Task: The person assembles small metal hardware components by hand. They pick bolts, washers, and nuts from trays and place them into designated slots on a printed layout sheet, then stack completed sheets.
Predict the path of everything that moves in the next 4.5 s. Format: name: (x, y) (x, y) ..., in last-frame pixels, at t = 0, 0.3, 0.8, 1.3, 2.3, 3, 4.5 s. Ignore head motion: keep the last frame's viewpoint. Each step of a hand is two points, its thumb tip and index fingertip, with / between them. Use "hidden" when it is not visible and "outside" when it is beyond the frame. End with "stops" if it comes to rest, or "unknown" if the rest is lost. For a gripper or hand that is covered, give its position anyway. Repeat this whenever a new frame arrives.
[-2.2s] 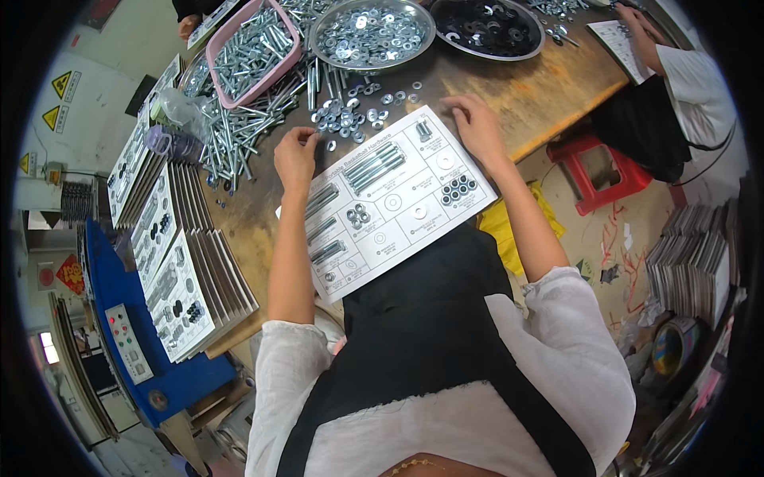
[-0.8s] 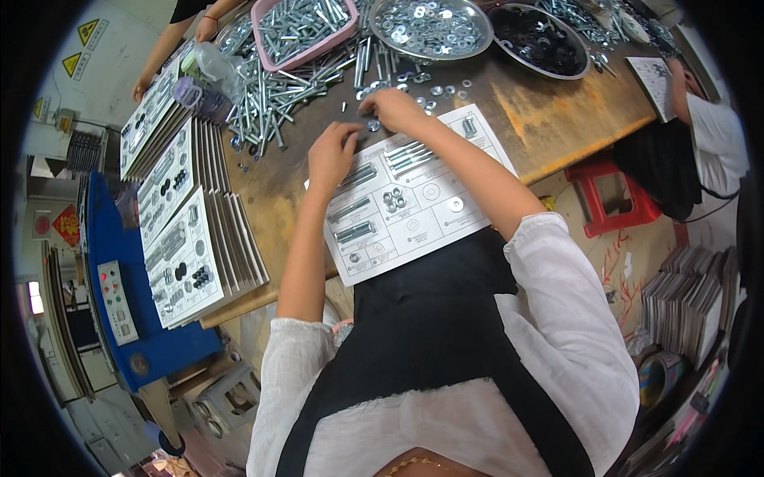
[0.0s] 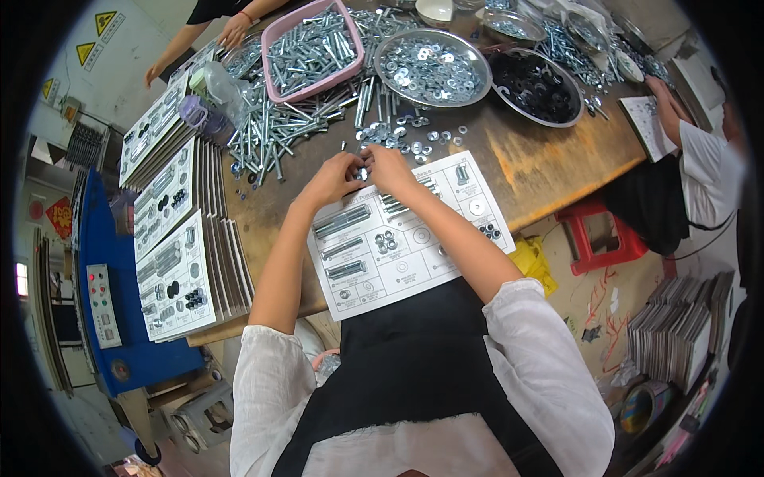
stack of small silver washers: (361, 173) (359, 171) (358, 169) (363, 197) (361, 275) (368, 285) (368, 285)
left hand: (361, 183)/(360, 169) (359, 179)/(356, 166) (360, 179)/(353, 163) (367, 210)/(360, 187) (364, 281)/(361, 266) (365, 294)/(359, 279) (294, 276)/(297, 274)
right hand: (369, 169)/(365, 158) (370, 162)/(364, 154) (365, 170)/(363, 170) (376, 198)/(372, 198) (393, 216)/(386, 218) (410, 209)/(400, 204) (527, 70)/(524, 72)

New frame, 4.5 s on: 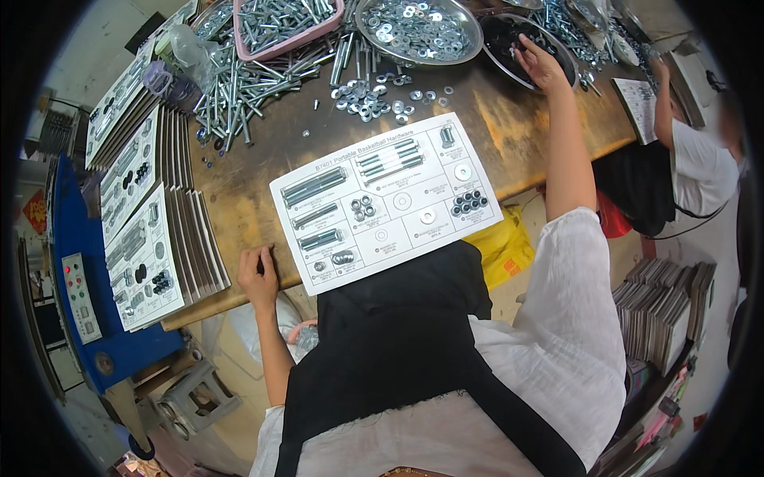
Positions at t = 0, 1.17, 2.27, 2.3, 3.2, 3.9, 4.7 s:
large black washer: hidden (353, 257) (403, 195) (407, 192) hidden hidden (413, 197)
large black washer: hidden (359, 260) (344, 306) (346, 304) (371, 214) (395, 204) (395, 204)
left hand: (265, 249)/(267, 246) (350, 264)/(351, 243) (398, 207)/(406, 182) (403, 201)/(412, 178) (380, 228)/(373, 200) (358, 204)/(348, 187) (270, 245)/(269, 250)
right hand: (521, 37)/(517, 40) (366, 262)/(343, 249) (359, 322)/(340, 302) (359, 322)/(341, 302) (412, 189)/(395, 181) (435, 146)/(422, 143) (413, 36)/(416, 29)

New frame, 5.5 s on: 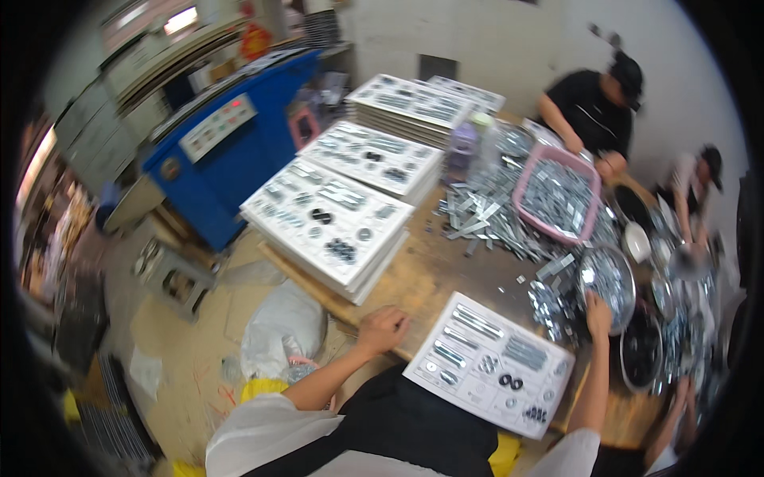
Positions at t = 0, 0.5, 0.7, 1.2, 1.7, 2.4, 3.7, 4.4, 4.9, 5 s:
handful of silver washers: hidden (608, 306) (607, 299) (609, 299) (618, 327) (562, 336) (495, 364) (492, 358) stops
left hand: (409, 319)/(405, 320) (404, 315)/(404, 318) (400, 314)/(399, 318) (397, 314)/(396, 318) (399, 315)/(399, 318) (399, 306)/(402, 302) (495, 359)/(488, 344) (490, 360)/(492, 341) stops
right hand: (591, 293)/(592, 296) (616, 289)/(611, 290) (615, 291)/(613, 280) (615, 294)/(616, 286) (632, 316)/(636, 312) (575, 318)/(572, 308) (513, 347)/(511, 324) (507, 344)/(505, 323) stops

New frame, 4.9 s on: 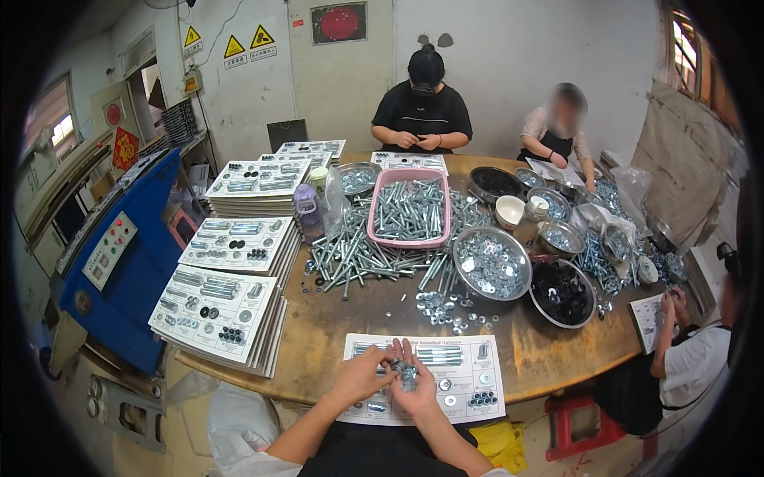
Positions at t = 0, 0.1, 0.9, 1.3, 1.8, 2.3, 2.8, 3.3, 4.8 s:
handful of silver washers: (407, 374) (405, 374) (397, 374) (400, 376) (406, 374) (402, 414) (414, 404) (412, 404) (398, 420)
left hand: (395, 376)/(388, 361) (399, 378)/(392, 363) (396, 373)/(392, 356) (398, 373)/(396, 355) (393, 369)/(392, 354) (390, 424)/(409, 410) (402, 412)/(405, 395) (397, 405)/(399, 391) (397, 404)/(401, 393)
right hand: (413, 356)/(403, 340) (413, 356)/(401, 341) (398, 360)/(389, 343) (400, 360)/(392, 342) (411, 356)/(400, 348) (400, 425)/(398, 418) (407, 413)/(405, 403) (402, 414)/(401, 400) (389, 430)/(387, 416)

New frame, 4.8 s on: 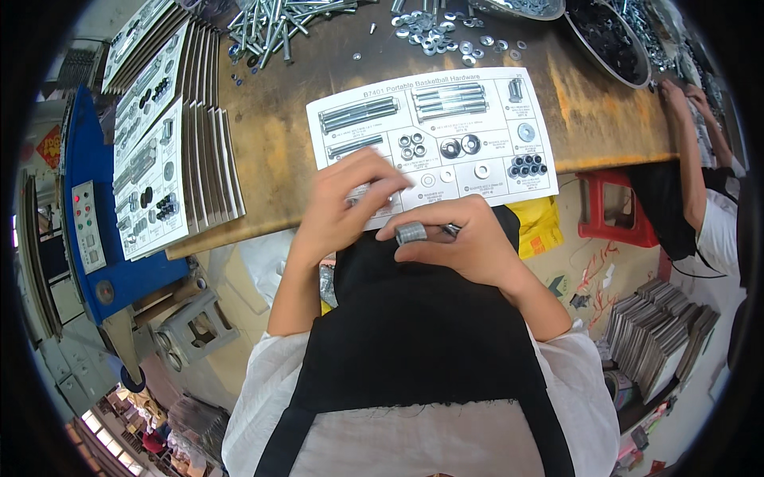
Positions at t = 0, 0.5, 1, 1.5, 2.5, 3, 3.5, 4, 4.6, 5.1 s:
handful of silver washers: (411, 234) (416, 224) (425, 223) (402, 249) (390, 253) (404, 232) (408, 227) (406, 241) (635, 329) (559, 285)
left hand: (404, 201)/(404, 180) (398, 230)/(396, 210) (405, 230)/(416, 206) (413, 190)/(416, 170) (409, 191)/(416, 185) (401, 237)/(396, 221) (404, 234)/(394, 219) (358, 233)/(351, 190) (417, 191)/(418, 175) (406, 195)/(402, 190)
right hand: (400, 256)/(390, 230) (396, 248)/(388, 214) (407, 242)/(400, 211) (390, 276)/(378, 255) (380, 279)/(368, 260) (389, 262)/(388, 230) (394, 259)/(387, 227) (387, 273)/(375, 251) (605, 398)/(592, 335) (659, 389)/(682, 308)

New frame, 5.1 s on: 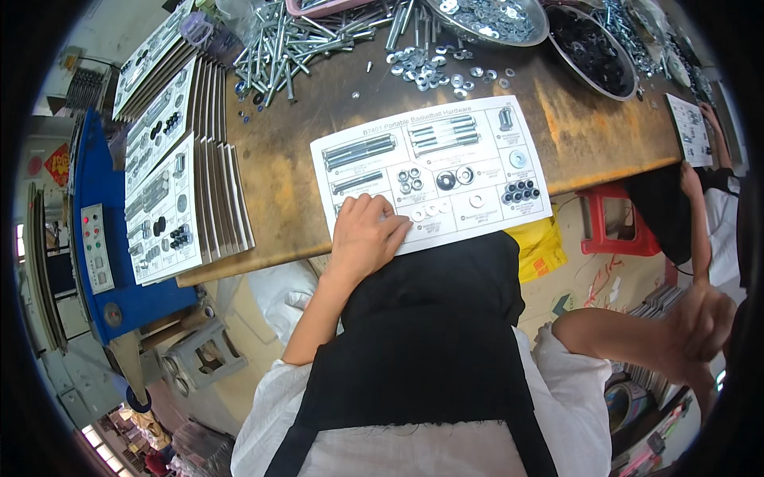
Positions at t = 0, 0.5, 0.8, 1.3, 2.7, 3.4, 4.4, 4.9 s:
handful of silver washers: (543, 300) (471, 268) (448, 272) (445, 224) (399, 222) (384, 211) (433, 210) (433, 210)
left hand: (406, 226)/(403, 222) (394, 259)/(387, 247) (443, 273)/(453, 254) (431, 230)/(437, 204) (397, 239)/(386, 207) (384, 232)/(376, 207) (334, 240)/(322, 233) (342, 263)/(331, 232)
right hand: (653, 389)/(666, 309) (444, 313)/(436, 247) (421, 298)/(426, 261) (451, 177)/(406, 171) (404, 237)/(397, 213) (408, 192)/(393, 192) (550, 145)/(543, 135) (542, 126)/(544, 137)

